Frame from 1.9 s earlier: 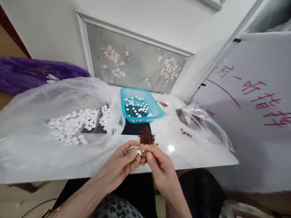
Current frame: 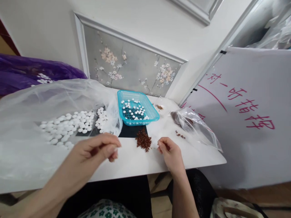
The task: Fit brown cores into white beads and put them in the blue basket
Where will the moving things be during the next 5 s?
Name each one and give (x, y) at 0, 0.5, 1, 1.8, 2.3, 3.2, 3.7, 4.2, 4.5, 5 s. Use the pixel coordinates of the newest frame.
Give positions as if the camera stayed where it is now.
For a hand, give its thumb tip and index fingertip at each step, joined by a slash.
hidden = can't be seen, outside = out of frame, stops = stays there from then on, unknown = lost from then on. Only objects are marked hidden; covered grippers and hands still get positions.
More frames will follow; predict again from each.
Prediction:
white bead: (116, 149) (136, 149) (134, 152) (131, 153) (132, 154) (132, 152) (134, 150) (132, 149) (131, 145) hidden
small brown core: hidden (152, 148) (149, 150) (140, 158) (135, 156) (135, 155) hidden hidden hidden hidden
left hand: (116, 146)/(118, 147) (137, 148)/(138, 145) (134, 150)/(135, 148) (131, 149)/(134, 151) (131, 151)/(133, 154) (132, 151)/(133, 152) (134, 149)/(132, 147) (132, 149)/(131, 149) (129, 147)/(133, 148) (76, 134)/(84, 129)
right hand: (159, 143)/(158, 144) (162, 148)/(156, 144) (155, 153)/(151, 150) (143, 158)/(142, 161) (138, 158)/(136, 162) (137, 155)/(132, 151) (135, 153)/(128, 148) (133, 151)/(125, 152) (134, 146)/(128, 146) (139, 117)/(135, 118)

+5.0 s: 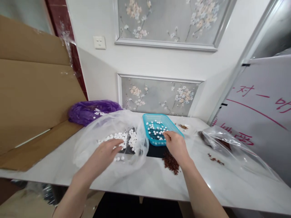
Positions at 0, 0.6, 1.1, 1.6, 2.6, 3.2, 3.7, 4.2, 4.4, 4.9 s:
translucent plastic bag of white beads: (111, 142) (108, 142) (105, 133) (102, 140) (105, 136) stops
white bead: hidden hidden hidden hidden hidden (122, 138) (160, 158) (155, 157) (157, 159) (159, 163)
left hand: (124, 146)/(126, 143) (87, 130)/(85, 124) (77, 127)/(74, 119) (69, 134)/(67, 123) (118, 148)/(123, 146) (122, 141)/(122, 135) (160, 160)/(161, 154) (155, 158)/(156, 154) (156, 159)/(157, 155) (159, 163)/(159, 160)
right hand: (166, 134)/(162, 135) (141, 145)/(134, 136) (132, 137)/(126, 131) (134, 145)/(132, 137) (124, 171)/(120, 161) (182, 166)/(176, 164) (183, 168)/(177, 167) (186, 167)/(180, 166) (186, 163)/(181, 160) (181, 160)/(177, 158)

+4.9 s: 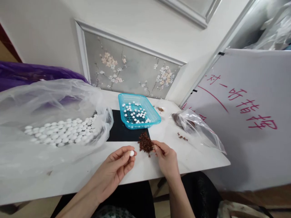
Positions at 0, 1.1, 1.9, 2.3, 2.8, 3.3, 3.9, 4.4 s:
white bead: (132, 153) (131, 154) (130, 155) (131, 156) (130, 156) (132, 159) (135, 163) (135, 158)
left hand: (132, 153)/(132, 149) (130, 154)/(132, 151) (131, 155)/(132, 153) (131, 155)/(132, 154) (130, 155)/(131, 153) (133, 157)/(132, 152) (137, 162)/(134, 162) (132, 156)/(132, 147)
right hand: (155, 145)/(151, 143) (136, 160)/(137, 160) (136, 158)/(135, 162) (137, 160)/(134, 164) (134, 162)/(133, 160) (137, 162)/(128, 157) (139, 164)/(130, 163) (137, 160)/(131, 162)

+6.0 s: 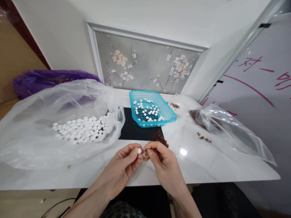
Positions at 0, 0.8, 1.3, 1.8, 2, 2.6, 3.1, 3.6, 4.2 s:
white bead: (139, 150) (138, 153) (138, 153) (136, 152) (136, 152) (138, 157) (141, 158) hidden hidden
left hand: (139, 150)/(141, 148) (138, 153)/(139, 150) (139, 154)/(139, 153) (138, 153)/(137, 151) (136, 152)/(137, 147) (139, 155)/(138, 147) (142, 156)/(139, 152) (105, 137)/(112, 131) (96, 135)/(102, 130)
right hand: (149, 150)/(144, 152) (147, 151)/(145, 159) (147, 151)/(143, 159) (143, 151)/(140, 158) (143, 151)/(138, 147) (144, 159)/(132, 154) (145, 159)/(134, 158) (161, 114)/(161, 111) (169, 155)/(165, 159)

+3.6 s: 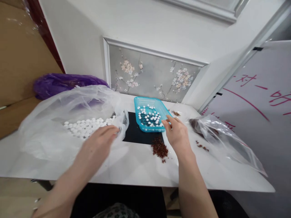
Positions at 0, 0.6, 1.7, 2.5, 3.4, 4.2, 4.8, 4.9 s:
white bead: hidden hidden (137, 153) (138, 155) (139, 155) (141, 158) (140, 155) (140, 154)
left hand: (113, 136)/(119, 132) (104, 134)/(109, 130) (138, 150)/(139, 154) (138, 151)/(139, 159) (139, 153)/(138, 158) (142, 157)/(139, 154) (140, 152)/(139, 155) (139, 152)/(140, 154)
right hand: (164, 120)/(163, 117) (169, 158)/(164, 161) (147, 158)/(146, 163) (145, 156)/(143, 163) (142, 155)/(140, 154) (143, 160)/(134, 158) (144, 159)/(135, 155) (144, 154)/(138, 152)

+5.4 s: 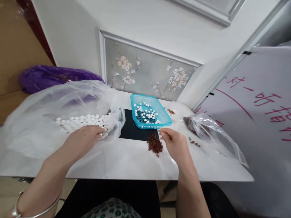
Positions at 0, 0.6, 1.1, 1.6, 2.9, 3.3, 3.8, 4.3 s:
left hand: (100, 134)/(106, 133) (108, 131)/(110, 132) (140, 150)/(141, 152) (138, 149)/(139, 156) (141, 152)/(140, 155) stops
right hand: (164, 133)/(158, 132) (161, 154)/(159, 157) (148, 155)/(146, 155) (145, 153)/(142, 156) (146, 153)/(145, 159) (145, 156)/(144, 162) (145, 154)/(143, 160) (144, 151)/(142, 151)

